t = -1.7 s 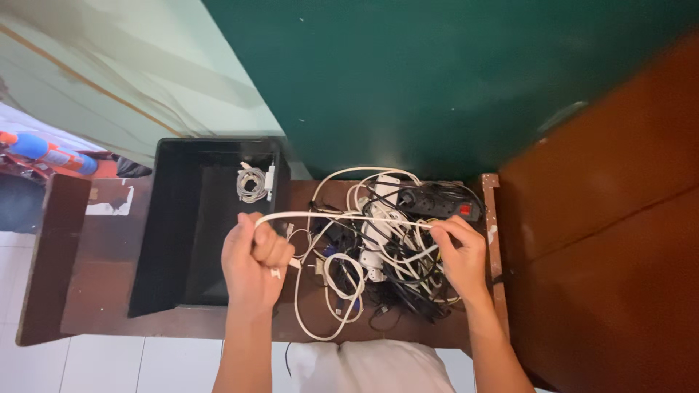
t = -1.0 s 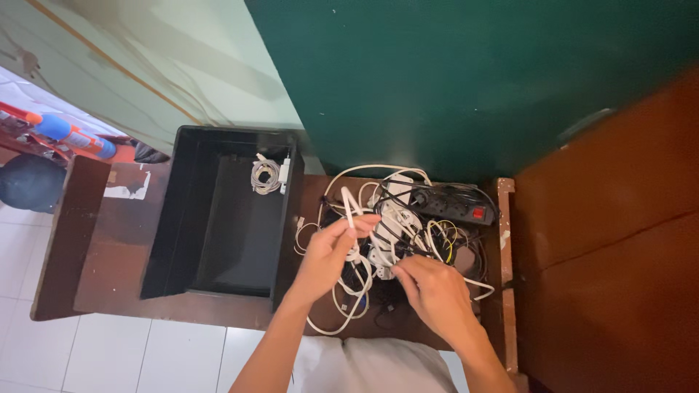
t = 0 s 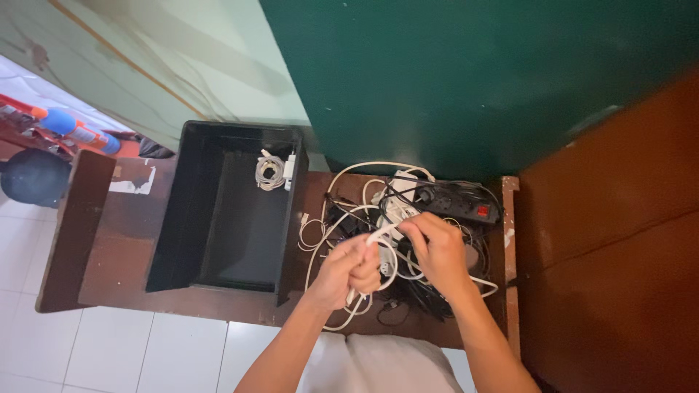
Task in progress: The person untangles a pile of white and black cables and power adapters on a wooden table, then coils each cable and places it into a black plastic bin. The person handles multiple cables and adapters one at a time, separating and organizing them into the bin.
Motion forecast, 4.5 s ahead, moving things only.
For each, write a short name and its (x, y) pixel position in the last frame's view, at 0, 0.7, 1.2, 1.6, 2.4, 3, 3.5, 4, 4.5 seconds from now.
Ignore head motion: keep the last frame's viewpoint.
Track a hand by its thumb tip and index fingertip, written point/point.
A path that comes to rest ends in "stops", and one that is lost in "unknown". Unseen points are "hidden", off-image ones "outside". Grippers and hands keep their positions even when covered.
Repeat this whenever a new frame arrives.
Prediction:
white cable: (379, 237) (336, 203) (406, 173) (422, 225) (334, 166) (382, 194) (372, 202) (370, 207) (325, 216)
left hand: (359, 240)/(365, 261) (281, 212)/(292, 226) (372, 237)/(383, 249) (390, 255)/(396, 269) (322, 215)/(337, 228) (340, 226)/(343, 245) (340, 228)/(343, 247) (342, 228)/(348, 248) (293, 210)/(305, 229)
right hand: (405, 225)/(405, 226) (426, 225)/(423, 225) (445, 227)/(434, 250) (502, 191)/(484, 202) (373, 267)/(363, 274) (397, 230)/(383, 229) (389, 228)/(377, 229) (372, 243)/(358, 238) (420, 243)/(409, 238)

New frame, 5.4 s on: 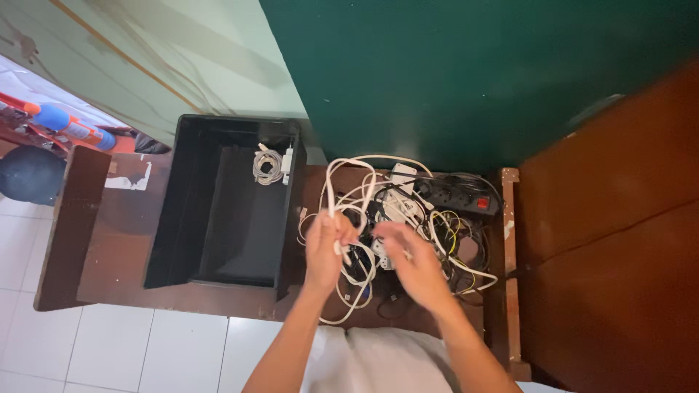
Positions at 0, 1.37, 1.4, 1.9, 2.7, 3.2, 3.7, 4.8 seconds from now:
white cable: (347, 196) (348, 210) (349, 210) (338, 206) (301, 203) (266, 191) (239, 190) (271, 187)
left hand: (324, 215)/(337, 231) (318, 213)/(333, 228) (319, 213)/(334, 229) (298, 207)/(314, 224) (238, 189)/(257, 203) (205, 185)/(222, 198) (175, 192)/(194, 200) (226, 182)/(236, 189)
right hand: (389, 243)/(381, 232) (383, 254)/(393, 230) (380, 253)/(389, 230) (393, 248)/(389, 234) (446, 256)/(444, 275) (496, 212)/(489, 219) (511, 205)/(502, 211) (536, 248)/(531, 278)

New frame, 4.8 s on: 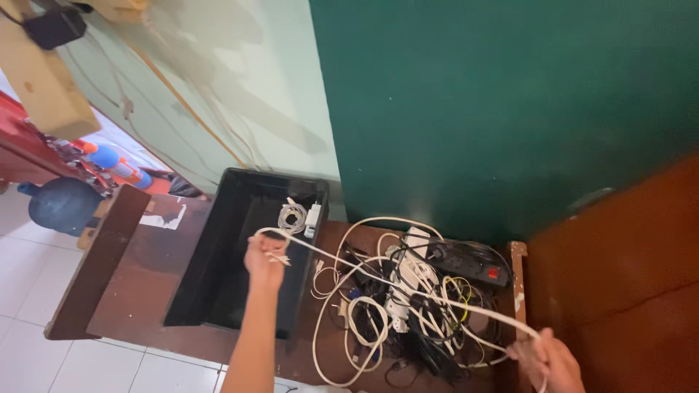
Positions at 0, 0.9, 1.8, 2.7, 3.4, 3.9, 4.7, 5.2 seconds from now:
white cable: (295, 240) (330, 238) (341, 237) (393, 258) (412, 279) (414, 280) (413, 294) (407, 295)
left hand: (253, 231)/(261, 238) (289, 233)/(299, 246) (296, 234)/(307, 246) (360, 258)/(368, 271) (377, 272)/(391, 278) (395, 275)/(406, 291) (392, 285)/(391, 303) (392, 285)/(394, 304)
right hand: (549, 327)/(545, 360) (525, 291)/(507, 295) (508, 291)/(501, 286) (475, 293)/(464, 309) (435, 296)/(412, 295) (421, 312)/(426, 288) (603, 270)/(577, 258) (425, 294)/(416, 289)

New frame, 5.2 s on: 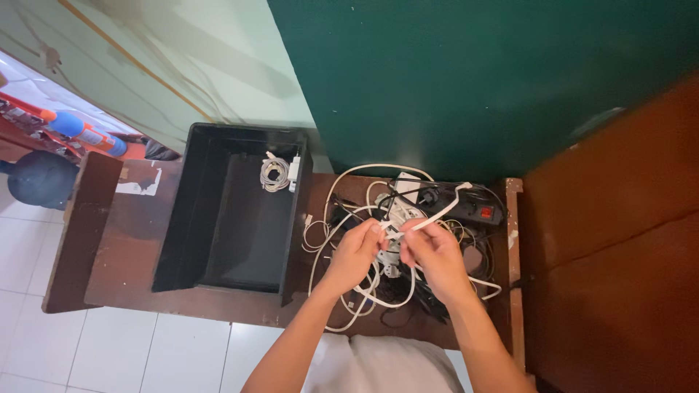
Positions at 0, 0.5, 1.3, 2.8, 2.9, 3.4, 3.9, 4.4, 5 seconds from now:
white cable: (393, 235) (380, 234) (386, 229) (373, 226) (377, 227) (383, 232) (384, 235) (383, 232) (322, 197)
left hand: (377, 226)/(380, 245) (360, 224)/(364, 242) (374, 222)/(372, 241) (360, 222)/(364, 240) (364, 223)/(367, 242) (369, 225)/(370, 243) (369, 232)/(370, 250) (368, 229)/(375, 241) (301, 196)/(312, 212)
right hand: (411, 233)/(403, 229) (585, 193)/(574, 191) (466, 214)/(450, 209) (504, 218)/(488, 214) (501, 218)/(480, 215) (458, 225)/(438, 228) (429, 226)/(411, 234) (386, 245)/(378, 236) (447, 241)/(437, 238)

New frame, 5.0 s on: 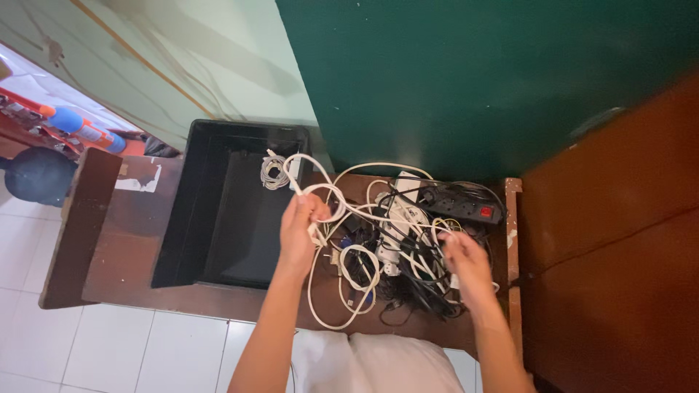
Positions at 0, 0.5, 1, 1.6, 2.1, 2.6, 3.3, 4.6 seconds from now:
white cable: (323, 196) (327, 200) (357, 209) (354, 207) (378, 215) (385, 230) (392, 229) (353, 209)
left hand: (302, 195)/(313, 211) (294, 196)/(304, 210) (335, 208)/(353, 217) (357, 222)/(362, 224) (359, 231)/(364, 242) (367, 246)/(373, 253) (383, 256)/(379, 251) (329, 216)/(339, 229)
right hand: (448, 240)/(438, 237) (503, 239)/(495, 238) (413, 267)/(403, 264) (420, 241)/(408, 245) (419, 239)/(410, 230) (418, 234)/(406, 228) (402, 231)/(394, 223) (415, 239)/(413, 231)

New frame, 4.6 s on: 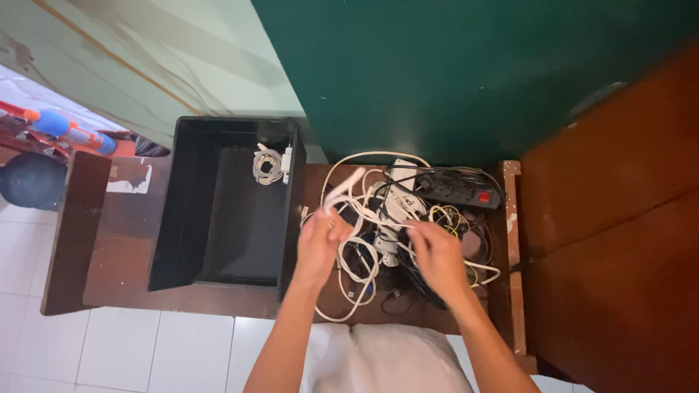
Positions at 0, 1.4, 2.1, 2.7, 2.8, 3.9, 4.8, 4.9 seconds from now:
white cable: (347, 202) (325, 197) (322, 192) (351, 189) (363, 196) (386, 216) (377, 221) (374, 221)
left hand: (323, 210)/(334, 223) (293, 195)/(306, 206) (282, 187)/(298, 197) (342, 207)/(344, 199) (358, 217)/(355, 201) (386, 248)/(383, 240) (387, 242)/(387, 240) (387, 233)/(388, 245)
right hand: (412, 230)/(410, 221) (429, 266)/(423, 265) (467, 232)/(461, 224) (433, 232)/(429, 229) (423, 227)/(419, 225) (385, 237)/(382, 222) (399, 234)/(384, 213) (394, 235)/(380, 212)

